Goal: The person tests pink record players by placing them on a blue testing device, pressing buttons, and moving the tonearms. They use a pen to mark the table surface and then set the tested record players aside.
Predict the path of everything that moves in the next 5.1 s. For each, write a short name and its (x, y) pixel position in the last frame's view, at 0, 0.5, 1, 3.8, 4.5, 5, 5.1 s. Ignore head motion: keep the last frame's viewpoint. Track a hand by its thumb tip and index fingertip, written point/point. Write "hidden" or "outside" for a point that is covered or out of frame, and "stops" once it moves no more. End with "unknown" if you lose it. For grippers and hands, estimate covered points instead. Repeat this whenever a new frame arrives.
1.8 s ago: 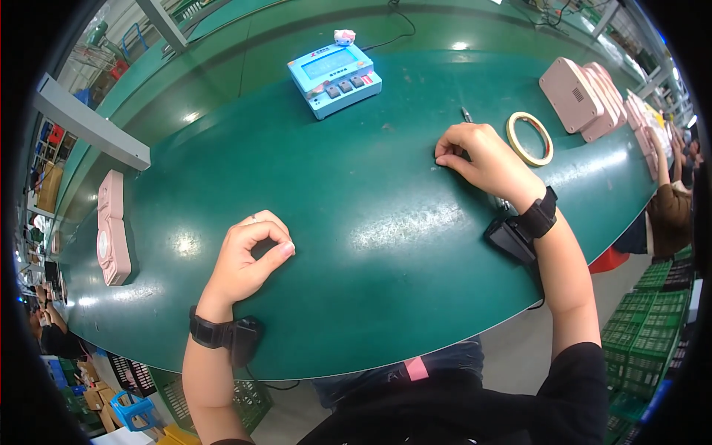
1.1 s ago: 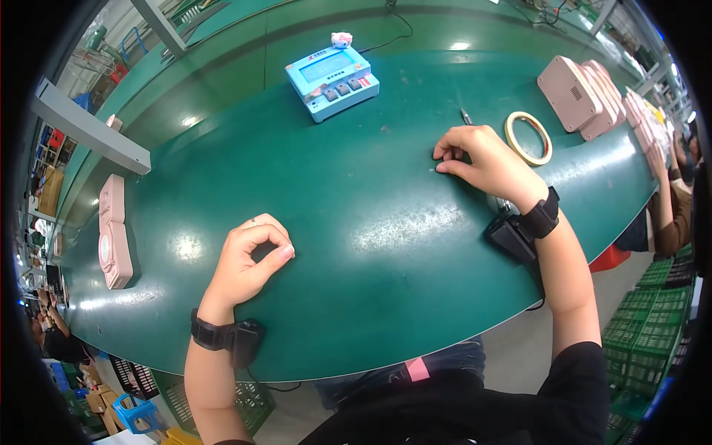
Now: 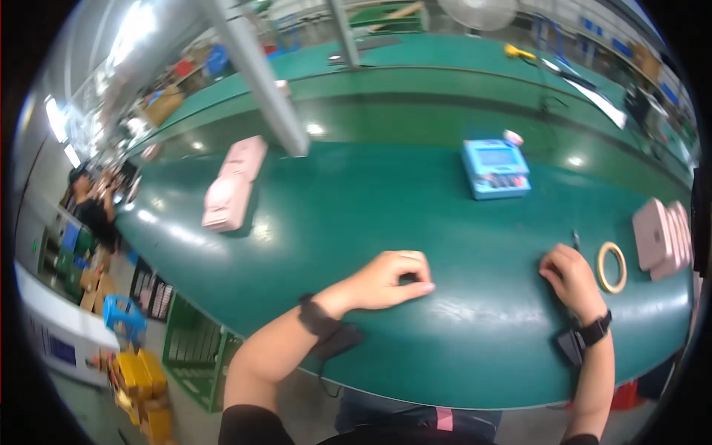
right hand: (546, 274)/(550, 268) (562, 252)/(562, 250) (568, 243)/(571, 240) (545, 274)/(541, 263) (551, 260)/(549, 252) stops

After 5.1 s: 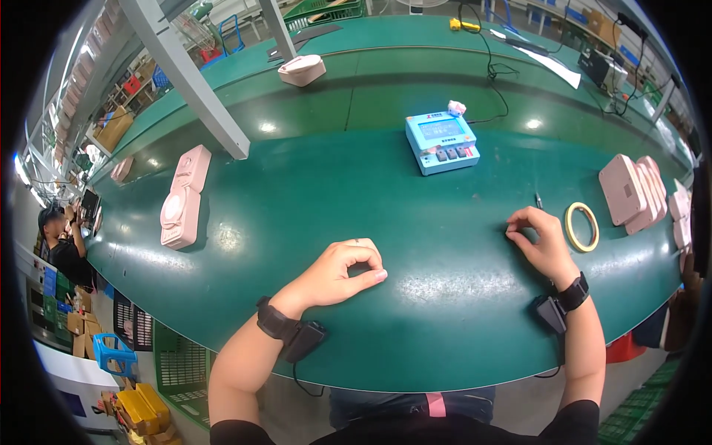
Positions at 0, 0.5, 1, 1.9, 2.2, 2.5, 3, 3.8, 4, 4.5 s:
pink record player: (301, 70) (301, 70) (301, 70) (372, 57) (382, 58) (392, 64) (408, 90) (430, 205) (488, 262) (495, 276)
left hand: (382, 277)/(376, 279) (383, 271)/(376, 272) (334, 111)/(316, 94) (349, 77)/(335, 55) (355, 69)/(341, 54) (356, 78)/(346, 63) (337, 120)/(374, 86) (377, 244)/(353, 179) (428, 288)/(398, 212) (427, 261)/(433, 206)

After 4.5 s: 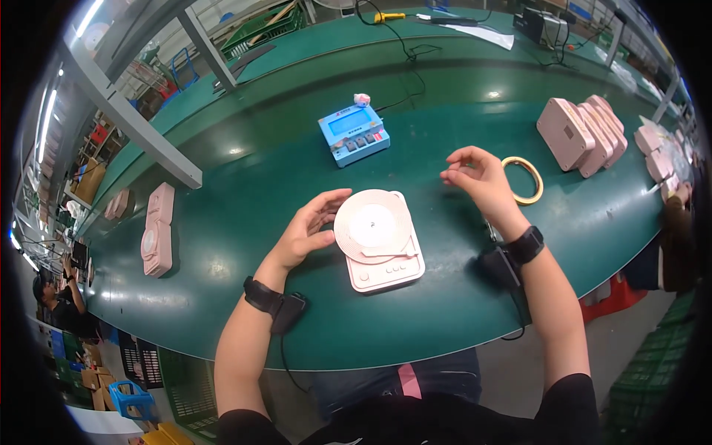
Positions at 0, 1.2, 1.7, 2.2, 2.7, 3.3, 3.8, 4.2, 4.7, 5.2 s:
left hand: (340, 241)/(351, 192) (332, 214)/(345, 196) (334, 214)/(346, 196) (335, 215)/(346, 198) (334, 215)/(346, 196) (337, 215)/(349, 195) (350, 214)/(358, 196) (354, 213)/(360, 196) stops
right hand: (448, 176)/(448, 162) (413, 268)/(415, 201) (409, 269)/(415, 199) (400, 274)/(410, 203) (399, 282)/(394, 219) (404, 302)/(377, 277) (422, 296)/(387, 278) (417, 284)/(384, 273) (424, 284)/(388, 274) unknown

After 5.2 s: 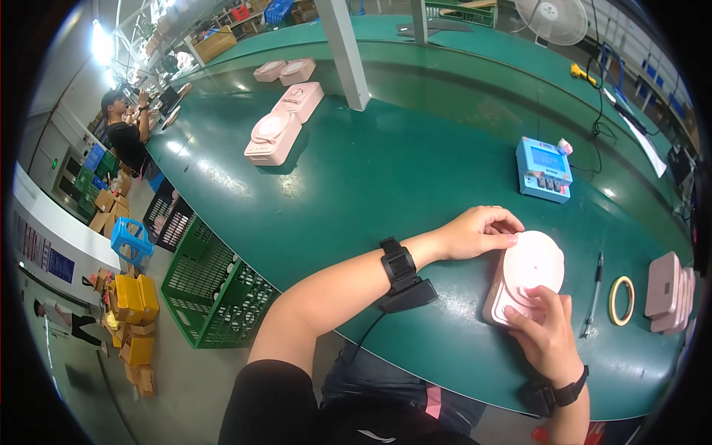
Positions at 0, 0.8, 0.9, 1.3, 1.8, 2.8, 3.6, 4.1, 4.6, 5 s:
pink record player: (526, 277) (528, 276) (527, 276) (529, 267) (524, 273) (636, 259) (651, 274) (652, 272) (664, 296) (665, 309)
left hand: (513, 242)/(521, 231) (514, 241)/(520, 231) (513, 241)/(520, 232) (505, 239)/(515, 227) (491, 236)/(480, 246) (493, 239)/(489, 245) (495, 239)/(488, 244) (492, 236)/(487, 242) (496, 240)/(491, 245) (496, 236)/(494, 241)

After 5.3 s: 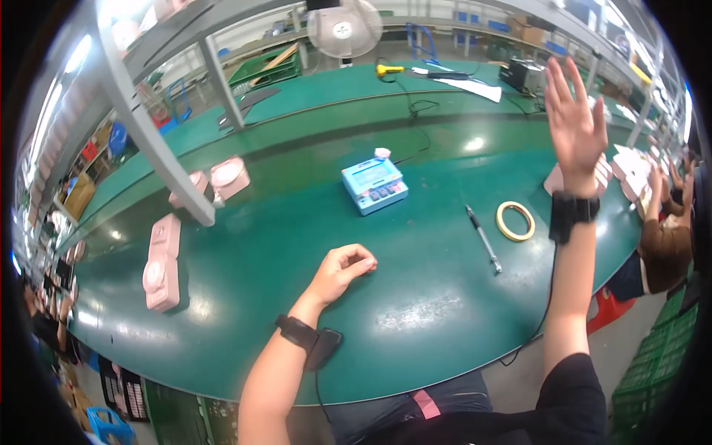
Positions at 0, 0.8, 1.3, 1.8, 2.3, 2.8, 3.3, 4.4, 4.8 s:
black and clear pen: (484, 239) (487, 239) (489, 239) (478, 231) (483, 200) (470, 208) hidden (481, 224) (477, 225)
left hand: (372, 260)/(375, 264) (385, 255)/(385, 260) (368, 259)/(371, 265) (349, 261)/(349, 267) (351, 258)/(352, 263) (354, 262)/(355, 267) (375, 264)/(374, 266) (83, 302)/(95, 284) (37, 227)/(43, 222)
right hand: (603, 89)/(564, 60) (485, 200)/(481, 211) (488, 192)/(481, 202) (474, 220)/(476, 222) (479, 196)/(481, 185) (471, 206)/(469, 187) (465, 216)/(476, 214) (467, 207)/(459, 214) (460, 212)/(453, 216)

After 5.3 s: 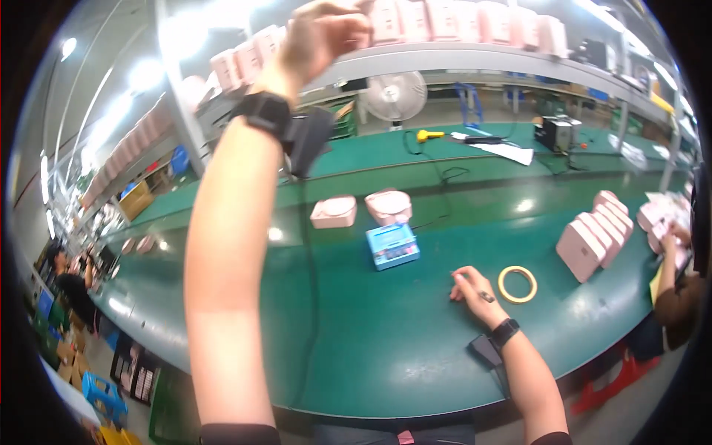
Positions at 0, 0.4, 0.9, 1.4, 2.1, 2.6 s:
pink record player: (389, 207) (389, 207) (407, 206) (415, 179) (410, 319) (407, 330)
pink record player: (334, 212) (334, 212) (334, 212) (334, 212) (334, 212) (386, 216)
black and clear pen: (474, 287) (470, 289) (470, 287) (462, 290) (425, 341) (410, 353)
left hand: (335, 7)/(361, 15) (476, 226)/(500, 204) (382, 199)/(403, 181) (401, 197)/(416, 159) (389, 288)/(389, 257) (378, 223)/(389, 190)
right hand: (457, 275)/(454, 277) (455, 277)/(451, 278) (453, 270)/(447, 274) (452, 275)/(450, 275) (412, 364)/(409, 338) (410, 355)/(400, 347)

